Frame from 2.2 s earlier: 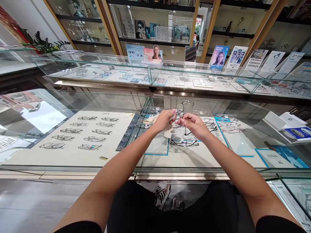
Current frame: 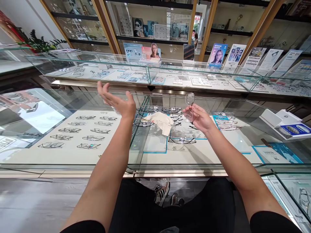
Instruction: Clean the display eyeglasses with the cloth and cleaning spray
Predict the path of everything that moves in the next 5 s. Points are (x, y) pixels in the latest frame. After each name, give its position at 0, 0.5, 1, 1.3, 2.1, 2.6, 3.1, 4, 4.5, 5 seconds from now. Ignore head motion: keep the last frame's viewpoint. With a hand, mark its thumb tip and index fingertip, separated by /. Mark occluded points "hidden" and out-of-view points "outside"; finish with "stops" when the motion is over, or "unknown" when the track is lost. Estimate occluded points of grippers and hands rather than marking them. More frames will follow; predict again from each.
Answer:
beige cleaning cloth: (161, 121) (163, 122) (163, 119) (163, 116) (172, 117) (175, 116) (167, 112) (163, 114) (169, 118) (173, 121)
left hand: (127, 93)/(111, 84) (156, 114)/(154, 115) (160, 109)/(159, 110) (163, 107)/(159, 109) (173, 108)/(167, 109) (173, 110)/(174, 104) (167, 105)/(164, 103) (169, 105)/(167, 107) (172, 101)/(165, 111) (175, 108)/(172, 113)
right hand: (191, 107)/(192, 109) (190, 108)/(192, 109) (190, 108)/(192, 110) (190, 108)/(191, 110) (190, 110)/(189, 112) (190, 111)/(189, 112) (190, 111)/(189, 112) (194, 119)/(191, 119) (196, 118)/(192, 117) (194, 116)/(191, 115)

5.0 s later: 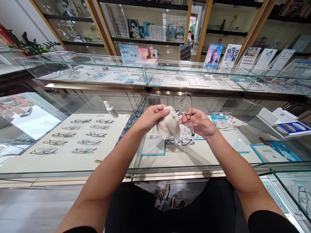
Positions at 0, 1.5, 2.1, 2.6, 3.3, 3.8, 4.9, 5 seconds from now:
black thin-framed eyeglasses: (186, 113) (183, 115) (187, 110) (189, 108) (186, 111) (185, 110) (180, 117) (179, 117)
beige cleaning cloth: (169, 124) (167, 123) (172, 124) (170, 121) (174, 117) hidden (170, 121) (171, 121)
left hand: (172, 110)/(169, 115) (169, 101)/(170, 113) (172, 106)/(172, 114) (167, 102)/(165, 109) (172, 106)/(174, 114) unknown
right hand: (190, 118)/(188, 117) (187, 121)/(187, 120) (189, 111)/(189, 113) (190, 109)/(191, 111) (187, 111)/(187, 114) (187, 110)/(188, 113) (178, 120)/(179, 122) (178, 120)/(179, 122)

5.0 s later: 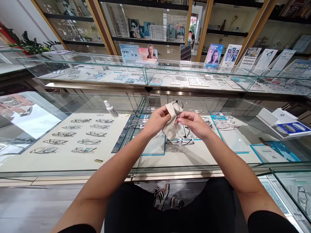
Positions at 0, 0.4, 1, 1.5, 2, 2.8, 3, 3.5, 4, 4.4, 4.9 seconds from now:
black thin-framed eyeglasses: (179, 116) (178, 118) (178, 119) (178, 119) (178, 119) (185, 109) (184, 107) (187, 58) (183, 59) (181, 59) (181, 58)
beige cleaning cloth: (171, 121) (171, 126) (172, 124) (173, 127) (173, 125) (181, 127) (181, 127) (182, 90) (177, 93) (174, 94) (172, 95)
left hand: (178, 116)/(177, 111) (179, 120)/(175, 117) (175, 121)/(176, 119) (181, 121)/(177, 115) (174, 109)/(174, 117) (185, 123)/(183, 125) (188, 123)/(184, 121) (190, 68)/(187, 71) (187, 74)/(183, 78) (182, 74)/(183, 74) (183, 68)/(181, 70)
right hand: (178, 120)/(179, 122) (177, 123)/(178, 125) (180, 121)/(181, 125) (178, 120)/(180, 124) (179, 121)/(181, 125) (185, 109)/(186, 112) (186, 107)/(186, 110) (187, 58)/(180, 69) (177, 66)/(178, 66) (174, 72)/(177, 68) (177, 65)/(179, 70)

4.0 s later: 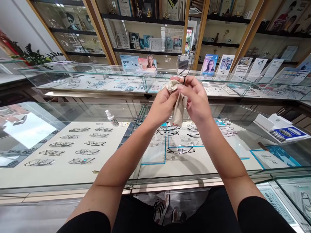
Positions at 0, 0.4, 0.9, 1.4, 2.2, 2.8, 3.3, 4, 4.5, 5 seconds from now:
black thin-framed eyeglasses: (183, 74) (181, 75) (181, 74) (183, 74) (184, 75) (188, 78) (190, 79) (185, 75) stops
beige cleaning cloth: (178, 104) (175, 105) (173, 106) (173, 106) (177, 105) (177, 107) (179, 107) (175, 108) (175, 107) (168, 99)
left hand: (186, 88)/(183, 90) (182, 88)/(183, 86) (184, 83)/(181, 83) (186, 86)/(181, 90) (186, 91)/(185, 93) (191, 99)/(186, 99) (194, 102)/(189, 97) (185, 90)/(181, 94) (189, 98)/(186, 94) (167, 76)/(173, 88)
right hand: (177, 81)/(179, 80) (175, 86)/(178, 81) (178, 81)/(179, 84) (180, 79)/(179, 88) (186, 75)/(184, 83) (200, 67)/(183, 84) (188, 70)/(174, 80) (182, 78)/(175, 84) (184, 78)/(179, 83) (185, 78)/(180, 84)

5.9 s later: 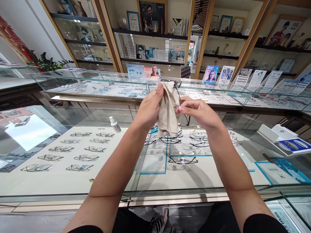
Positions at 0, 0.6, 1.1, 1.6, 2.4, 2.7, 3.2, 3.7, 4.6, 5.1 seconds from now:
black thin-framed eyeglasses: (178, 98) (181, 99) (182, 98) (181, 101) (185, 99) (186, 93) (187, 92) (186, 94) (184, 100) (191, 101)
beige cleaning cloth: (168, 109) (172, 111) (172, 113) (172, 115) (175, 109) (156, 92) (151, 97) (156, 97) (162, 101) (160, 101)
left hand: (164, 80)/(175, 92) (184, 94)/(180, 93) (185, 101)/(182, 98) (188, 106)/(181, 103) (178, 90)/(181, 92) (163, 83)/(164, 89) (162, 95)/(154, 104) (169, 93)/(160, 102) (187, 112)/(181, 89) (187, 109)/(177, 92)
right hand: (177, 109)/(176, 113) (182, 104)/(181, 110) (182, 103)/(182, 109) (181, 109)/(180, 114) (185, 103)/(185, 110) (194, 95)/(194, 102) (194, 97)/(196, 104) (195, 96)/(197, 104) (191, 104)/(195, 112) (208, 87)/(207, 93)

